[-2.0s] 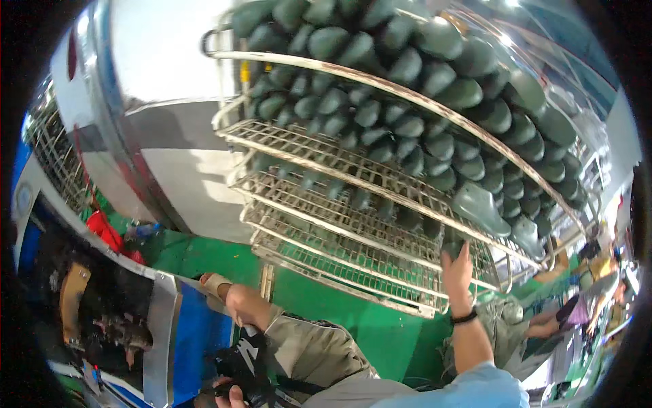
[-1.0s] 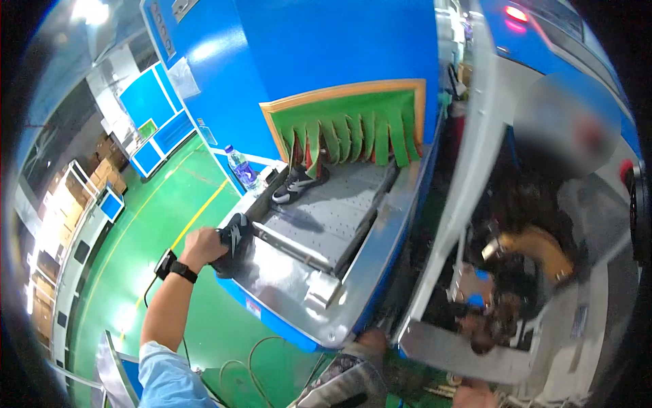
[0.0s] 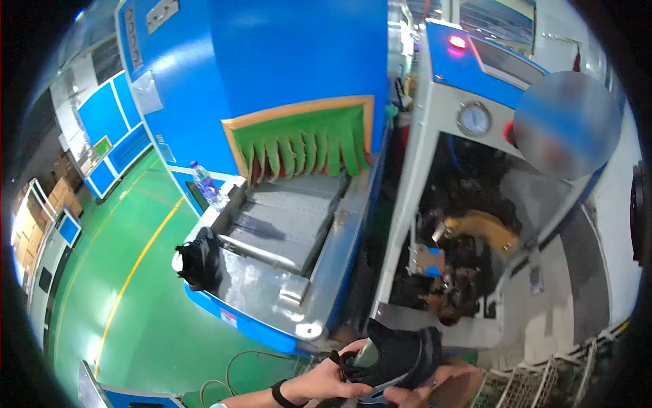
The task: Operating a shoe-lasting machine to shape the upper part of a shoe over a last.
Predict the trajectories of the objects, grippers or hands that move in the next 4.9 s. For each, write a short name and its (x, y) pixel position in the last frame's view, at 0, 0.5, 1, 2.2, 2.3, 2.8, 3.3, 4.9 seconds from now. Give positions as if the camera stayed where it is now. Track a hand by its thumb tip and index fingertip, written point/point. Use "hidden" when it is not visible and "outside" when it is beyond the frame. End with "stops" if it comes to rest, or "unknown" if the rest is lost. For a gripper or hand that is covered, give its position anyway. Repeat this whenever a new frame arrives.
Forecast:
black sneaker with white stripes: (395, 359) (474, 380) (507, 288) (442, 404) (427, 403) (419, 400) (398, 397) hidden
green shoe last: (367, 355) (457, 354) hidden (495, 294) (495, 294) outside hidden hidden
left hand: (366, 386)/(371, 341) outside (442, 323)/(442, 335) (441, 378)/(449, 386) (432, 392)/(433, 394) (391, 403)/(394, 393) (356, 398)/(354, 388) (101, 397)/(99, 398)
right hand: (385, 383)/(401, 346) (490, 376)/(495, 335) (494, 276)/(507, 232) outside/(482, 378) (493, 370)/(511, 333) outside unknown

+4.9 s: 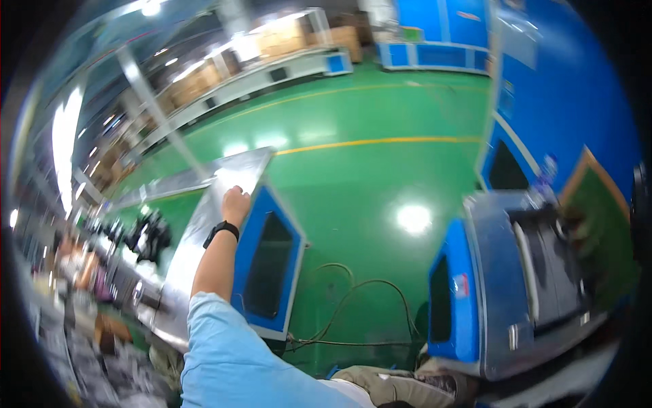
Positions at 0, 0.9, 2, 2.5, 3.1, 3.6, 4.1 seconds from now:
black sneaker with white stripes: hidden (585, 270) hidden hidden hidden outside (491, 391)
left hand: (245, 194)/(239, 192) (575, 280)/(578, 261) outside outside outside (482, 400)/(486, 399) (499, 374)/(503, 358)

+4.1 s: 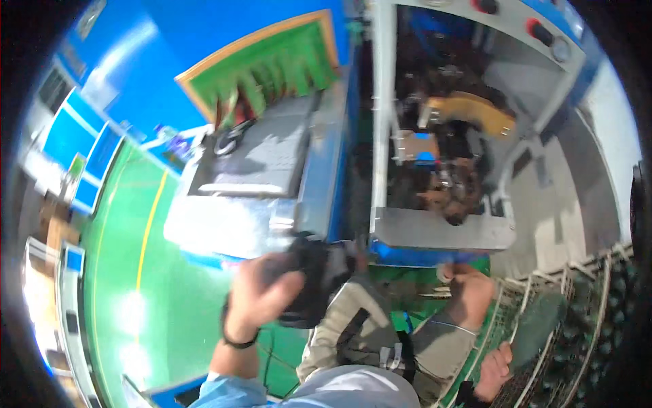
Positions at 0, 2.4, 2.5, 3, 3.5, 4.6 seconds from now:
black sneaker with white stripes: (311, 280) (182, 224) stops
black sneaker with white stripes: (231, 138) (253, 131) (275, 165) (439, 304) (502, 169) (487, 289)
green shoe last: hidden hidden hidden (409, 279) hidden (486, 174)
left hand: (283, 278)/(278, 262) (245, 123)/(235, 122) (264, 167)/(263, 158) (406, 318)/(409, 302) (441, 228)/(439, 238) (435, 242)/(462, 260)
right hand: (510, 353)/(506, 355) (522, 284)/(514, 279) (456, 272)/(445, 260) (461, 298)/(428, 291) (499, 176)/(507, 129) (485, 311)/(502, 285)

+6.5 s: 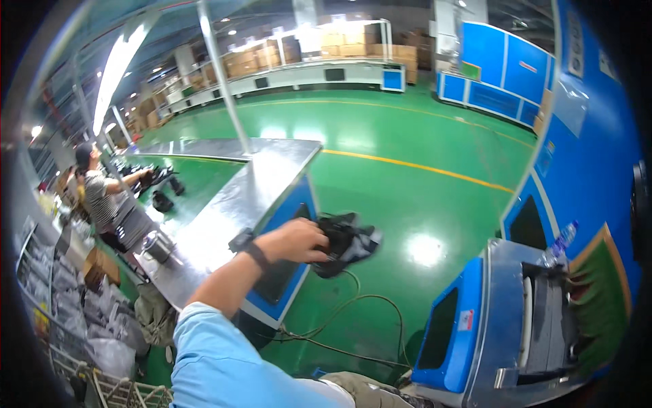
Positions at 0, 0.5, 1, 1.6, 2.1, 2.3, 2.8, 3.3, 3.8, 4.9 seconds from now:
black sneaker with white stripes: (573, 340) (573, 340) (578, 336) outside outside outside hidden hidden hidden hidden
left hand: (325, 260)/(320, 248) (348, 186)/(347, 176) (577, 352)/(585, 326) outside outside outside outside outside outside (521, 353)/(524, 339)

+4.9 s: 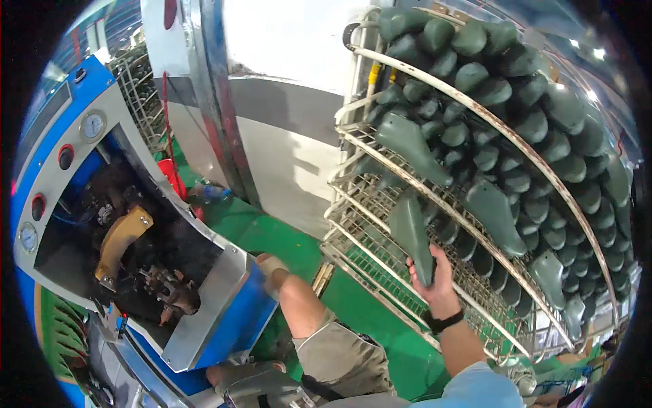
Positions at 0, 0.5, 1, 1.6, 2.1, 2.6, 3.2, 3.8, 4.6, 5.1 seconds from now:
black sneaker with white stripes: (99, 393) (93, 387) (88, 383) (196, 361) (188, 305) (148, 263) (140, 252) (267, 367) outside hidden
green shoe last: hidden hidden hidden (193, 373) (164, 306) hidden hidden (147, 292) hidden hidden
right hand: (432, 245)/(414, 242) (377, 177)/(374, 175) (300, 259)/(302, 266) (238, 364)/(220, 345) (187, 305)/(174, 250) (142, 267)/(120, 227) (144, 266)/(117, 220) (162, 309)/(165, 281) unknown

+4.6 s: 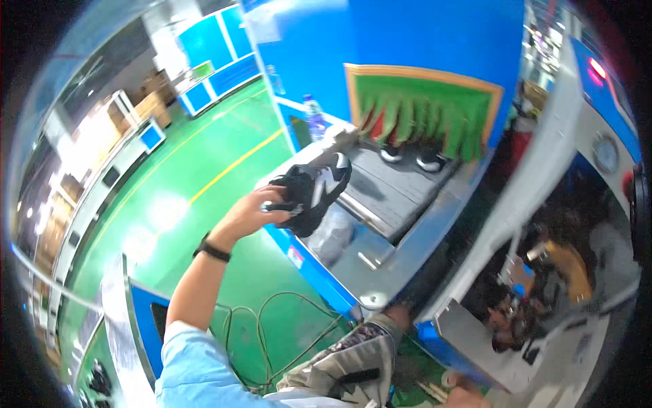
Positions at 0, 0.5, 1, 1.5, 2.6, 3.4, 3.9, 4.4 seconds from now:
black sneaker with white stripes: (306, 214) (217, 248) hidden hidden hidden hidden hidden hidden
black sneaker with white stripes: (314, 190) (224, 261) hidden hidden hidden hidden hidden hidden
black sneaker with white stripes: (430, 159) (430, 159) (430, 159) (426, 162) (496, 401) (558, 312) (569, 304) (552, 330)
left hand: (285, 218)/(281, 205) (208, 282)/(205, 274) (100, 320)/(98, 324) (427, 163)/(418, 152) (448, 360)/(441, 381) (439, 383)/(428, 384) (460, 383)/(450, 381) (587, 289)/(579, 274)

